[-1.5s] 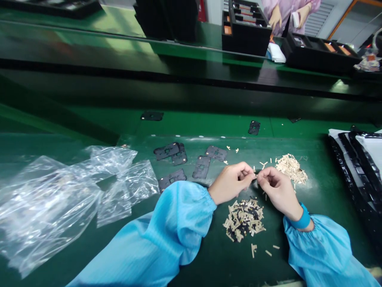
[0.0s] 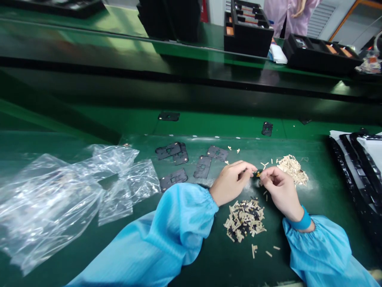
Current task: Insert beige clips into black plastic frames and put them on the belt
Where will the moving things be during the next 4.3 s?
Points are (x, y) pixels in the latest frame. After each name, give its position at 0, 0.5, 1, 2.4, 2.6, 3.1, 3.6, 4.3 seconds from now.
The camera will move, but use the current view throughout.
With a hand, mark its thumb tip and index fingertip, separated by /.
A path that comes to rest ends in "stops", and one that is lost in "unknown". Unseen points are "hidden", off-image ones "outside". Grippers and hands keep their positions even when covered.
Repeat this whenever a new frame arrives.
black plastic frame: (169, 116) (169, 116) (169, 116) (188, 114) (197, 116) (206, 118) (247, 150) (246, 169)
left hand: (251, 171)/(256, 173) (254, 174)/(253, 178) (254, 176)/(253, 179) (209, 127)/(212, 122) (195, 120)/(200, 114) (200, 125)/(203, 124) (241, 151)/(242, 145) (253, 165)/(246, 170)

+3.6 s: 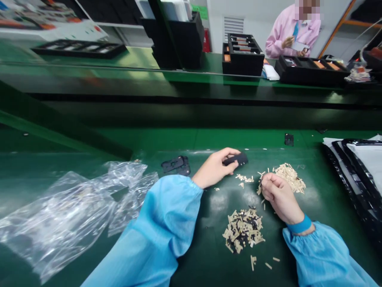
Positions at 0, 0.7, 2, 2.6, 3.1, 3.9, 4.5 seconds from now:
black plastic frame: (236, 160) (233, 177) (223, 184) (221, 185) stops
small beige and black clip: (260, 180) (256, 186) (253, 192) stops
left hand: (238, 162)/(239, 156) (249, 175)/(243, 180) (247, 174)/(242, 182) stops
right hand: (261, 181)/(264, 186) (254, 188)/(259, 192) (254, 194)/(257, 197) (253, 196)/(256, 198) stops

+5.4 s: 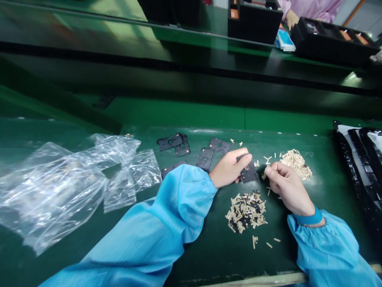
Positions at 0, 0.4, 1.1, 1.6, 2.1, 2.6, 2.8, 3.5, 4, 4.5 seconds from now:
right hand: (263, 168)/(272, 180) (264, 168)/(268, 178) (260, 177)/(264, 182) (270, 165)/(269, 172) (266, 173)/(266, 172) (266, 175)/(264, 177) (265, 175)/(263, 177) (264, 176)/(263, 179) (265, 176)/(264, 177) (264, 178)/(268, 176)

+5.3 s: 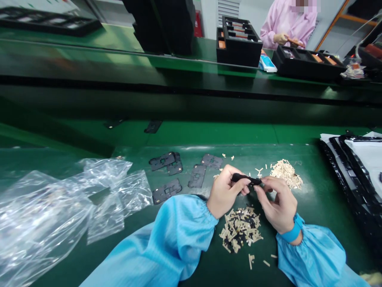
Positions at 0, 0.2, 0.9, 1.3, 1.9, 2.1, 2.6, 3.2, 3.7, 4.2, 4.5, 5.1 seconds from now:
black plastic frame: (246, 179) (246, 180) (246, 178) (244, 178) (243, 176) (242, 175) (242, 178) (267, 134) stops
small beige and black clip: hidden hidden hidden hidden hidden hidden hidden hidden (240, 214) (247, 208) (253, 189) (254, 185)
left hand: (250, 178)/(240, 179) (250, 179)/(240, 180) (250, 174)/(239, 178) (249, 171)/(237, 176) (247, 170)/(235, 176) (246, 169)/(235, 175) (247, 170)/(238, 175) (240, 164)/(240, 170) (240, 163)/(241, 170) (244, 169)/(245, 176) (254, 191)/(251, 190) (252, 197)/(251, 203)
right hand: (258, 188)/(261, 183) (258, 189)/(260, 184) (257, 186)/(257, 176) (258, 185)/(258, 173) (256, 188)/(255, 174) (256, 189)/(255, 174) (252, 189)/(250, 170) (262, 174)/(259, 172) (244, 214)/(242, 217) (245, 208)/(250, 210) (250, 191)/(255, 194) (257, 184)/(259, 187)

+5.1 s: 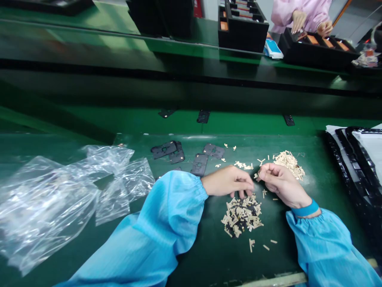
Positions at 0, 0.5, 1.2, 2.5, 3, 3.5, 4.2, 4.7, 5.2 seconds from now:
black plastic frame: (167, 112) (167, 112) (167, 112) (167, 112) (167, 112) (167, 112) (167, 112) (167, 112) (212, 112)
small beige and black clip: (256, 175) (254, 174) (254, 172) (256, 169) (253, 171) (265, 167) (252, 182) (255, 187) (256, 175)
left hand: (254, 186)/(253, 192) (254, 173)/(251, 175) (253, 173)/(253, 176) (253, 172)/(255, 173) (252, 172)/(251, 173) (252, 173)/(249, 172) (252, 192)/(247, 181) (252, 188)/(246, 178) (216, 114)/(218, 114)
right hand: (259, 173)/(261, 177) (254, 172)/(258, 175) (254, 172)/(257, 177) (257, 172)/(258, 176) (257, 175)/(254, 174) (267, 165)/(266, 172) (253, 190)/(257, 194) (257, 188)/(260, 191) (257, 177)/(259, 181)

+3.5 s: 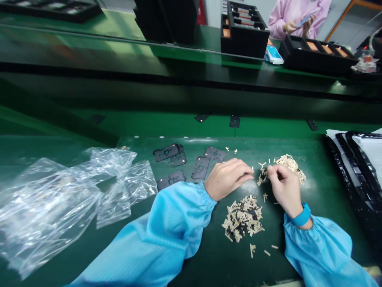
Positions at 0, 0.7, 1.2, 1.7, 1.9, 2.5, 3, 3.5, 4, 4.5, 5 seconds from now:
black plastic frame: (201, 117) (201, 117) (201, 117) (222, 116) (228, 116) (242, 174) (231, 176) (227, 176) (226, 176) (227, 176) (233, 175)
small beige and black clip: (266, 171) (253, 185) (256, 190) (257, 179) (258, 179) (256, 180) (250, 186) stops
left hand: (253, 177)/(250, 176) (253, 195)/(248, 185) (253, 192)/(247, 182) (218, 118)/(219, 118) (221, 121)/(226, 118) (249, 163)/(242, 167) (245, 164)/(241, 170) stops
right hand: (268, 169)/(267, 176) (254, 194)/(258, 198) (258, 192)/(261, 195) (259, 180)/(260, 185) (260, 177)/(261, 182) (255, 180)/(258, 183) (251, 187)/(253, 189) (250, 188)/(252, 190) (250, 187)/(252, 189) stops

